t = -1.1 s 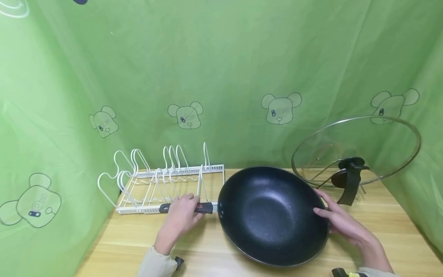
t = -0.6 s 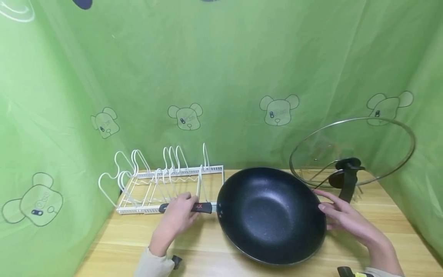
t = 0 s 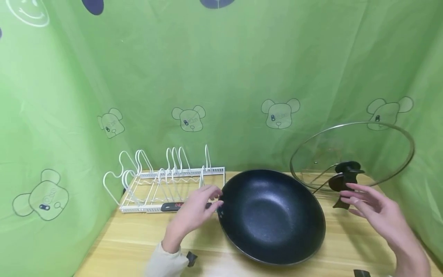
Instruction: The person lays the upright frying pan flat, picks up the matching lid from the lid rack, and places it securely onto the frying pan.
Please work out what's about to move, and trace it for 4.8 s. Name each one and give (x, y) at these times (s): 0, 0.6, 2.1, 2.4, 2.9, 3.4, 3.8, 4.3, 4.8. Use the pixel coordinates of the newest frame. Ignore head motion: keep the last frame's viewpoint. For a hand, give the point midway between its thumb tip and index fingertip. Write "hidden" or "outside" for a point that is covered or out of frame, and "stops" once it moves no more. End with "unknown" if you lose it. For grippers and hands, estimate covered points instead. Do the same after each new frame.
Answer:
left hand: (234, 198) (276, 190) (324, 178) (328, 178) (332, 180) (335, 181) stops

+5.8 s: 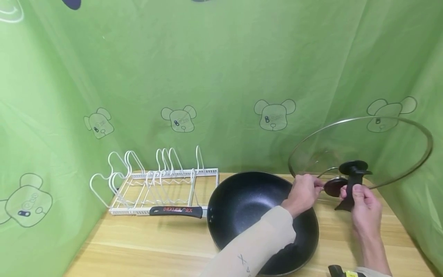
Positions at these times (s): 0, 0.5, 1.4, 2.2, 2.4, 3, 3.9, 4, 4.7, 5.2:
glass lid with black handle: (359, 155) (372, 148) (395, 137) (399, 139) (396, 140) (373, 149) (358, 169) (357, 170) (337, 180) (310, 185)
left hand: (333, 186) (334, 187) (333, 187) (327, 189) (324, 191) (299, 194) (251, 189) (250, 189) (229, 200) (206, 203)
right hand: (359, 185) (370, 181) (398, 182) (412, 193) (413, 195) (401, 191) (391, 194) (390, 194) (373, 197) (356, 192)

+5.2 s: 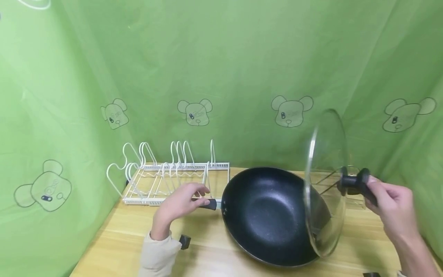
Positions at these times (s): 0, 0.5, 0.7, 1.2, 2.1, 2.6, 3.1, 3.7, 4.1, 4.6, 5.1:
glass lid with black handle: (327, 183) (299, 190) (294, 192) (290, 193) (287, 193) (284, 195) (283, 197) (282, 201) stops
right hand: (375, 191) (339, 182) (333, 181) (328, 182) (319, 176) (312, 175) (311, 180) (310, 184) stops

